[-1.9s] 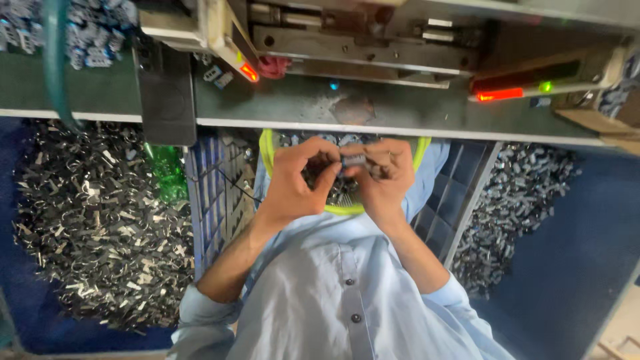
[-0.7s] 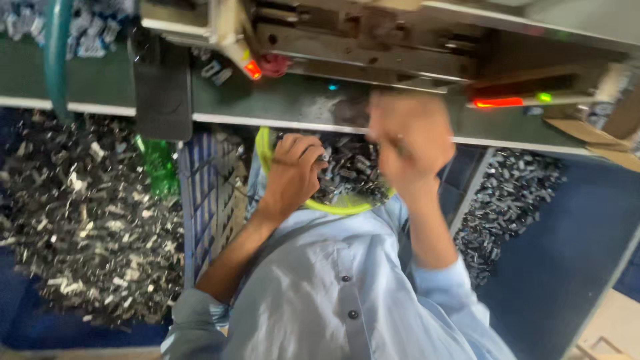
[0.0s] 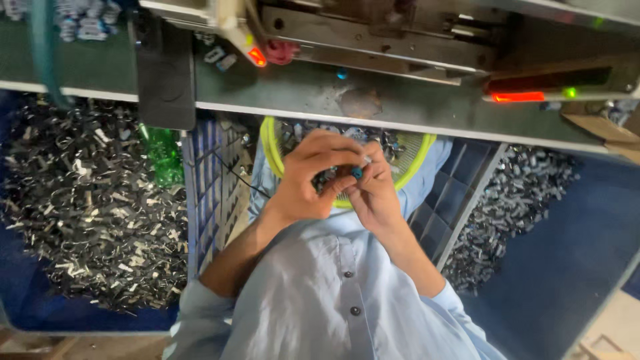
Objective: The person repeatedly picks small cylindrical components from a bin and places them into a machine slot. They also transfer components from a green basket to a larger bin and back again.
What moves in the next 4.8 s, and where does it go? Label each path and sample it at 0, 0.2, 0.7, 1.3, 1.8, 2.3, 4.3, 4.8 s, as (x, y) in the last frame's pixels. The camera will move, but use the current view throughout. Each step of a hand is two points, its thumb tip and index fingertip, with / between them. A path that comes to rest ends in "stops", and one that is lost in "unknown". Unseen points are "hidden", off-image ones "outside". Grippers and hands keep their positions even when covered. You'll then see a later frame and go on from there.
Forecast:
small grey component with blue cap: (361, 168) (359, 171) (371, 159) (635, 125) hidden hidden hidden hidden
small grey cylindrical component: hidden hidden hidden hidden (348, 170) (352, 155) hidden hidden
left hand: (352, 180)/(355, 160) (353, 174)/(355, 161) (310, 159)/(317, 146) (328, 169)/(338, 162) (335, 178)/(339, 165) (345, 163)/(333, 151) unknown
right hand: (362, 164)/(361, 158) (348, 179)/(351, 157) (369, 163)/(382, 159) outside (352, 176)/(361, 154) (361, 165)/(363, 155) (360, 152)/(355, 151) (350, 161)/(342, 151)

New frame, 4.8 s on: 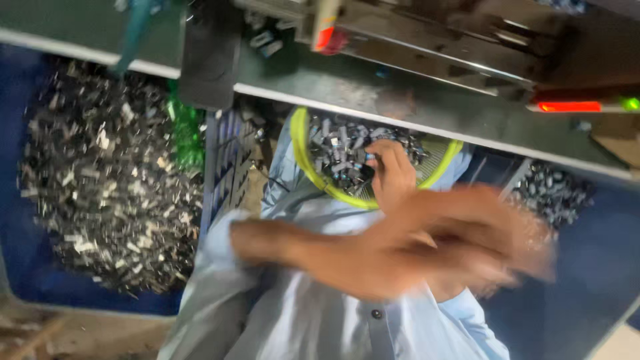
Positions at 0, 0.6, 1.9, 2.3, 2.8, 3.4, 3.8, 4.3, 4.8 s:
small grey cylindrical component: (371, 161) (399, 164) hidden hidden hidden hidden hidden hidden hidden
small grey cylindrical component: hidden hidden hidden (378, 172) (388, 162) (439, 112) hidden hidden hidden
small grey cylindrical component: hidden hidden hidden hidden hidden hidden hidden (359, 147) (387, 151)
left hand: (523, 300)/(555, 280) (380, 171)/(379, 160) (360, 175)/(359, 163) (366, 170)/(375, 158) (376, 166)/(381, 153) (342, 149)/(345, 141) (338, 145)/(338, 139) (347, 141)/(348, 132) (377, 157)/(375, 148)
right hand: (375, 163)/(369, 152) (398, 166)/(418, 163) unknown

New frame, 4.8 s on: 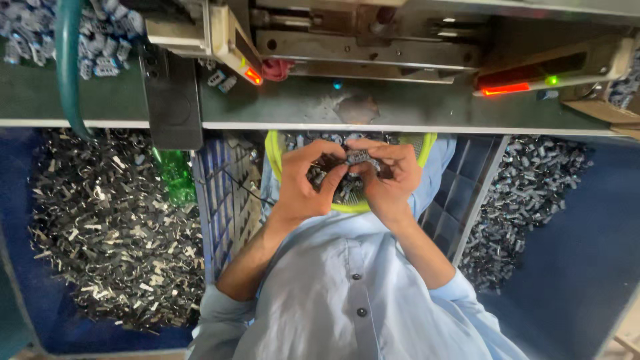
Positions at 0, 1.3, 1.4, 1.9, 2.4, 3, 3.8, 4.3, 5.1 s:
small grey cylindrical component: hidden hidden hidden (359, 174) (367, 169) (395, 72) hidden hidden hidden
small grey cylindrical component: hidden hidden hidden hidden hidden hidden (339, 177) (352, 160) hidden
left hand: (347, 165)/(343, 157) (362, 177)/(360, 172) (353, 179)/(354, 174) (347, 175)/(341, 153) (353, 178)/(351, 173) (326, 166)/(334, 177) (326, 178)/(322, 175) (338, 167)/(336, 163) (343, 167)/(340, 156)
right hand: (365, 157)/(378, 149) (398, 29)/(390, 21) (409, 86)/(397, 80) (360, 182)/(370, 161) (368, 174)/(386, 168) (399, 73)/(417, 65) (343, 172)/(337, 160) (355, 162)/(374, 151) (383, 28)/(379, 25)

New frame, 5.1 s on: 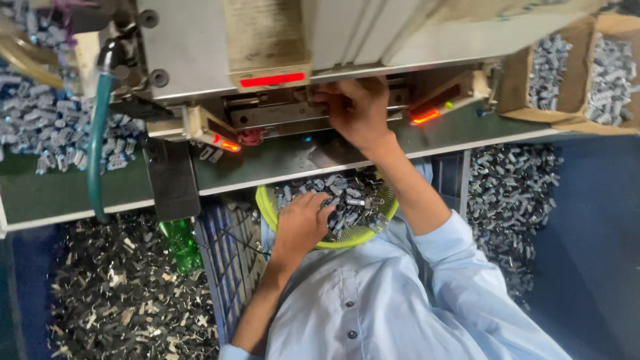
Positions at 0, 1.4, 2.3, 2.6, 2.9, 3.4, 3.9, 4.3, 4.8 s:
small grey cylindrical component: hidden hidden (265, 169) (264, 162) (253, 204) (297, 186) (347, 167) hidden hidden
left hand: (330, 208)/(325, 199) (341, 194)/(338, 190) (278, 170)/(269, 169) (278, 164)/(273, 173) (273, 197)/(272, 208) (291, 191)/(288, 186) (205, 262)/(197, 238) (233, 270)/(231, 226) (327, 201)/(322, 191)
right hand: (332, 92)/(327, 91) (351, 194)/(365, 173) (335, 107)/(330, 89) (319, 105)/(315, 88) (316, 179)/(310, 175) (307, 192)/(306, 183) (344, 169)/(363, 156) (341, 81)/(326, 75) (370, 191)/(370, 187)

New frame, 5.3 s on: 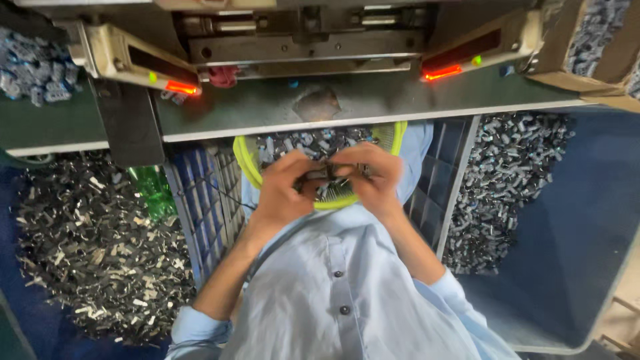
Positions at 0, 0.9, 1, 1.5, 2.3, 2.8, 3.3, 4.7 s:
small grey cylindrical component: (332, 171) (333, 135) (344, 112) hidden hidden hidden hidden hidden
small grey cylindrical component: hidden hidden hidden hidden (303, 161) (331, 54) hidden hidden
small dark metal clip: hidden (298, 162) (277, 161) hidden hidden hidden hidden hidden
left hand: (310, 179)/(319, 169) (291, 166)/(287, 160) (280, 163)/(275, 157) (251, 170)/(273, 174) (288, 173)/(285, 169) (292, 189)/(291, 183) (348, 182)/(349, 170) (334, 179)/(332, 176)
right hand: (351, 174)/(341, 161) (331, 139)/(348, 125) (341, 117)/(366, 104) (336, 11)/(332, 6) (307, 163)/(322, 151) (335, 51)/(349, 46) unknown

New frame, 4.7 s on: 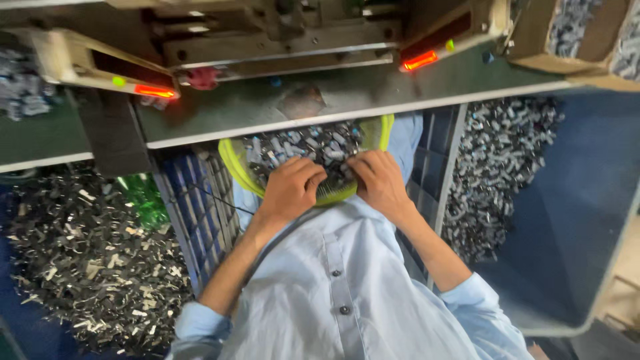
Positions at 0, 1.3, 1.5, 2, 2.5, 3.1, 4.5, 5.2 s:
small grey cylindrical component: hidden (369, 156) (367, 160) (389, 134) hidden hidden hidden hidden
left hand: (325, 177)/(323, 174) (362, 160)/(359, 154) (359, 164)/(361, 155) (334, 170)/(339, 173) (265, 164)/(258, 157) (279, 176)/(275, 172) (287, 181)/(276, 156) (299, 160)/(301, 156)
right hand: (355, 178)/(348, 162) (379, 155)/(382, 152) (376, 156)/(382, 155) (390, 129)/(413, 128) outside (291, 166)/(283, 151) outside (324, 180)/(322, 153)

